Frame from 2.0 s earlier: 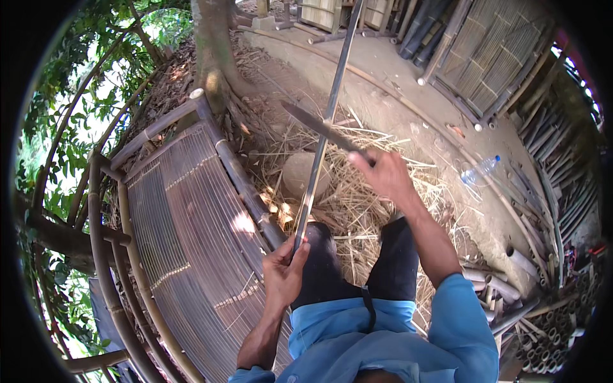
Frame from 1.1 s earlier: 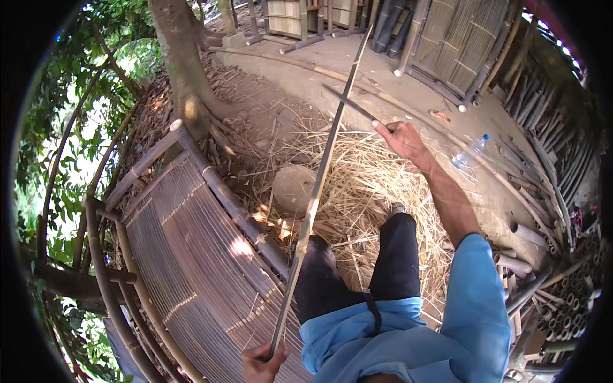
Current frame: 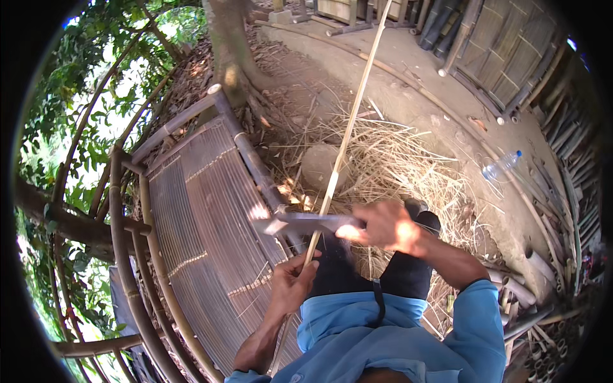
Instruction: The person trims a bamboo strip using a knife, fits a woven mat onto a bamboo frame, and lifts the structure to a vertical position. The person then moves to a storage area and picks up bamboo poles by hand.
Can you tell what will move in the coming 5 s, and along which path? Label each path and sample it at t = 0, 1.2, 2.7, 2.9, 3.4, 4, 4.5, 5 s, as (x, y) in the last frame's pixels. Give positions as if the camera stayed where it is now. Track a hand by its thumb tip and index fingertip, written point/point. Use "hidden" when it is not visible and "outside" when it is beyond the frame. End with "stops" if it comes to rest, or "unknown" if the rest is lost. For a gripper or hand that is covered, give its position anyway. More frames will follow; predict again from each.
large knife with black handle: (316, 224) (336, 181) (365, 150) (366, 151) (380, 127) (319, 196) (328, 173) (343, 170)
long thin bamboo strip: (335, 174) (340, 172) (344, 171) (336, 176) (335, 186) (323, 175) (324, 176) (335, 186)
left hand: (316, 265)/(320, 256) (294, 295)/(298, 297) (307, 271)/(310, 261) (294, 293)/(295, 284) (275, 297)/(276, 292) (304, 240)/(306, 229) (299, 260)/(300, 251) (283, 292)/(286, 281)
right hand: (341, 231)/(362, 214) (356, 193)/(375, 193) (369, 172)/(387, 177) (378, 161)/(389, 169) (395, 142)/(409, 157) (339, 211)/(357, 210) (348, 189)/(360, 195) (360, 182)/(377, 189)

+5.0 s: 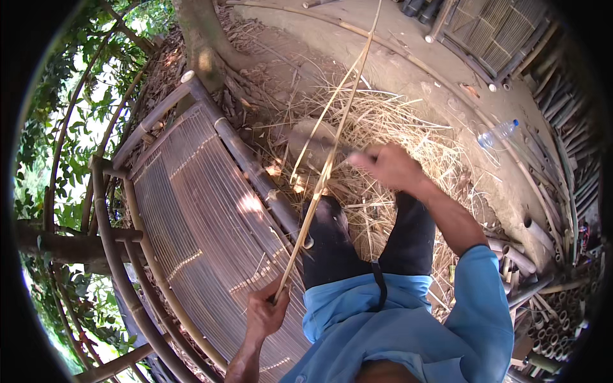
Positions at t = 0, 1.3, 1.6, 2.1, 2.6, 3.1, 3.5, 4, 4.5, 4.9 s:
large knife with black handle: (335, 149) (351, 155) (333, 169) (333, 152) (310, 169) (281, 176) (304, 159) (336, 169) (299, 162) (290, 173)
long thin bamboo strip: (328, 168) (233, 208) (238, 191) (287, 157) (290, 169) (280, 173) (273, 173) (253, 177) (281, 180) (284, 183)
left hand: (284, 289)/(286, 276) (173, 247)/(177, 221) (115, 260)/(141, 226) (206, 201)/(266, 160) (222, 205)/(268, 188) (210, 209)/(254, 195) (176, 189)/(216, 192) (144, 166)/(166, 185) (223, 233)/(255, 219) (230, 246)/(259, 223)
right hand: (356, 162)/(374, 167) (329, 155)/(327, 162) (349, 206)/(354, 182) (358, 191)/(360, 168) (325, 189)/(329, 181) (321, 200)/(325, 196) (331, 182)/(333, 179) (352, 189)/(353, 181) (327, 189)/(333, 185) (323, 199)/(330, 196)

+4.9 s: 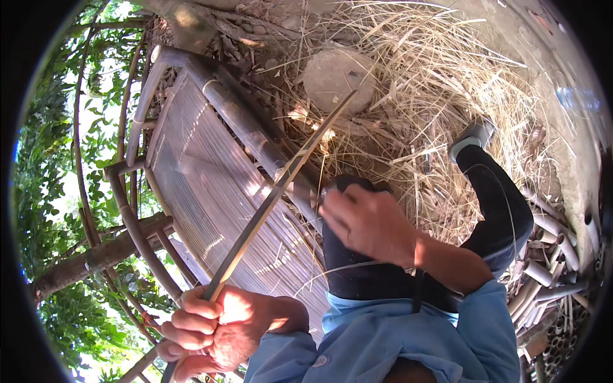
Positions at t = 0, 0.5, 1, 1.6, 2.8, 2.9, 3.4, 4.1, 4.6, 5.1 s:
large knife with black handle: (273, 184) (302, 147) (369, 114) (294, 142) (369, 111) (379, 109) (242, 232) (309, 159) (368, 103) (270, 205)
long thin bamboo strip: (247, 235) (251, 219) (267, 185) (237, 217) (262, 184) (259, 189) (247, 253) (264, 227) (282, 187) (287, 228)
left hand: (178, 382)/(197, 357) (167, 367)/(189, 340) (143, 351)/(162, 334) (146, 344)/(128, 333) (139, 349)/(138, 327) (142, 348)/(145, 337) (188, 378)/(195, 354) (188, 381)/(203, 361) (158, 379)/(174, 365) outside/(233, 378)
right hand: (326, 217)/(338, 211) (342, 174)/(348, 170) (390, 140)/(390, 130) (343, 176)/(346, 168) (394, 144)/(394, 128) (402, 139)/(401, 121) (333, 243)/(347, 240) (358, 175)/(359, 168) (390, 127)/(391, 114) (352, 216)/(357, 210)

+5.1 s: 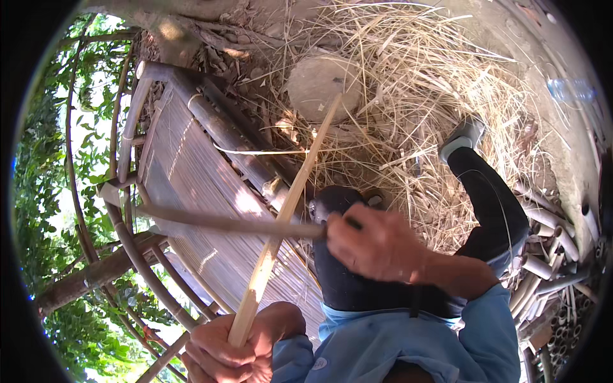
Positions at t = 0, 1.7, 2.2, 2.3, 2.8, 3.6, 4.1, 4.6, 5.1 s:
large knife with black handle: (254, 227) (356, 138) (415, 60) (385, 98) (331, 147) (370, 139) (202, 167) (206, 184) (219, 239)
long thin bamboo strip: (268, 254) (156, 301) hidden hidden hidden (194, 286) (203, 261) (232, 261) (183, 272)
right hand: (336, 234)/(342, 227) (417, 160)/(415, 147) (452, 110)/(459, 101) (429, 141)/(436, 126) (370, 190)/(380, 173) (398, 184)/(410, 168) (217, 219)/(230, 205) (196, 213)/(204, 209) (242, 283)/(249, 277)

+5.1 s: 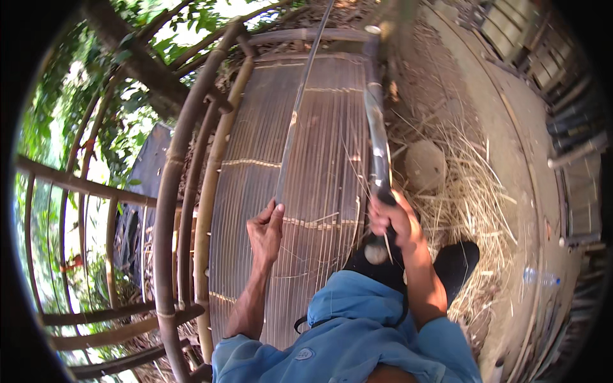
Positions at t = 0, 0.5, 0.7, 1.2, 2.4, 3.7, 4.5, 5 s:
large knife with black handle: (379, 163) (444, 187) (437, 185) (423, 183) (302, 215) (275, 256) stops
long thin bamboo strip: (289, 144) (238, 166) (238, 178) (233, 176) (216, 267) (217, 284) stops
left hand: (283, 208)/(279, 202) (240, 211)/(235, 206) (240, 214)/(236, 210) (237, 210)/(235, 209) (225, 313)/(208, 317) (217, 336)/(215, 344) stops
right hand: (374, 198)/(379, 200) (428, 218)/(433, 216) (422, 219)/(427, 219) (409, 215)/(415, 214) (327, 233)/(329, 220) (218, 241)/(217, 227) (218, 239)/(213, 227) (213, 246)/(209, 235)

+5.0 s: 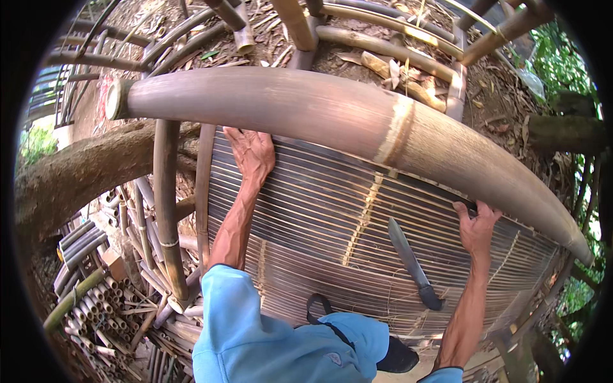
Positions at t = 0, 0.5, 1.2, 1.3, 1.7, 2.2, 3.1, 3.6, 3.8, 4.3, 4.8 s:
long thin bamboo strip: (397, 178) (398, 180) (445, 195) (442, 191) (507, 215) (517, 221) (525, 227) (527, 232) (527, 232) (523, 224) (522, 225)
left hand: (266, 126)/(244, 111) (262, 128)/(247, 116) (267, 130)/(246, 117) (278, 134)/(263, 120) (465, 201)/(474, 184) (461, 198)/(456, 185) (465, 207)/(451, 193) (481, 222)/(461, 206) (478, 217)/(459, 211) (468, 202)/(450, 193) (476, 205)/(455, 196)
right hand: (457, 201)/(470, 192) (437, 193)/(455, 185) (483, 223)/(501, 221) (488, 238)/(504, 238) (514, 246)/(526, 250) (527, 234)/(537, 237) (523, 235)/(541, 241) (522, 237)/(540, 240) (522, 238)/(540, 240) (522, 235)/(539, 238) (521, 233)/(536, 234)

